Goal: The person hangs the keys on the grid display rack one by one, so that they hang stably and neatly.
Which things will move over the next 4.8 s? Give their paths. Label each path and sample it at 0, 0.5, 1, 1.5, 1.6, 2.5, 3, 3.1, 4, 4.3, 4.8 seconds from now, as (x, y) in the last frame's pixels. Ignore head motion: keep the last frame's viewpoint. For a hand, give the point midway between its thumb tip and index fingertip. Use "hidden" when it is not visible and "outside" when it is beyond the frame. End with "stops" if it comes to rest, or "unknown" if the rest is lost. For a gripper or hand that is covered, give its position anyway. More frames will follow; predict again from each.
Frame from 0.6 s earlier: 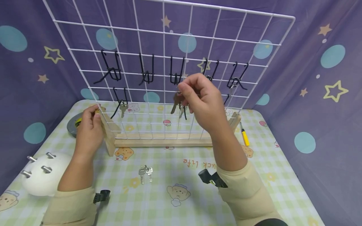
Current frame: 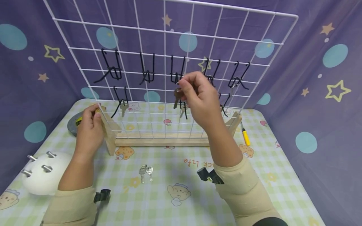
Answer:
silver key with ring: (178, 97) (175, 90) (176, 84) stops
silver key with ring: (150, 173) (150, 173) (150, 173) (150, 173) (150, 173) (150, 173) (150, 174) (150, 175) (144, 166) (142, 159) (137, 152)
right hand: (176, 83) (175, 84) (176, 81) (177, 84) (180, 88) (144, 156) (143, 168) (142, 169) (137, 157) (132, 153) (130, 143)

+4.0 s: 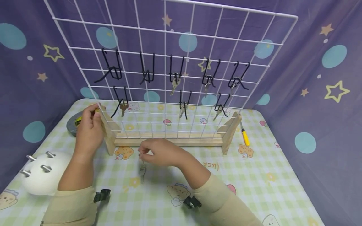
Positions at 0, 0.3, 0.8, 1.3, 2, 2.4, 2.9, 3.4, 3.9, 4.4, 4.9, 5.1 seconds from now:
silver key with ring: (144, 166) (142, 159) (137, 152) (143, 111) (145, 97) (144, 89) (145, 86) (146, 84) stops
right hand: (137, 157) (132, 153) (130, 143) (138, 97) (140, 84) (144, 82) (141, 83) (139, 83) (142, 93) (136, 163) (134, 172) (133, 174)

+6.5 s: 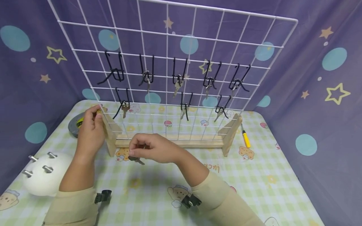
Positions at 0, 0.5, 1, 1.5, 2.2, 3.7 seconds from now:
silver key with ring: (136, 159) (126, 134) (108, 111) (104, 97) (115, 81) (118, 80)
right hand: (127, 154) (118, 124) (102, 101) (99, 84) (111, 80) (149, 157)

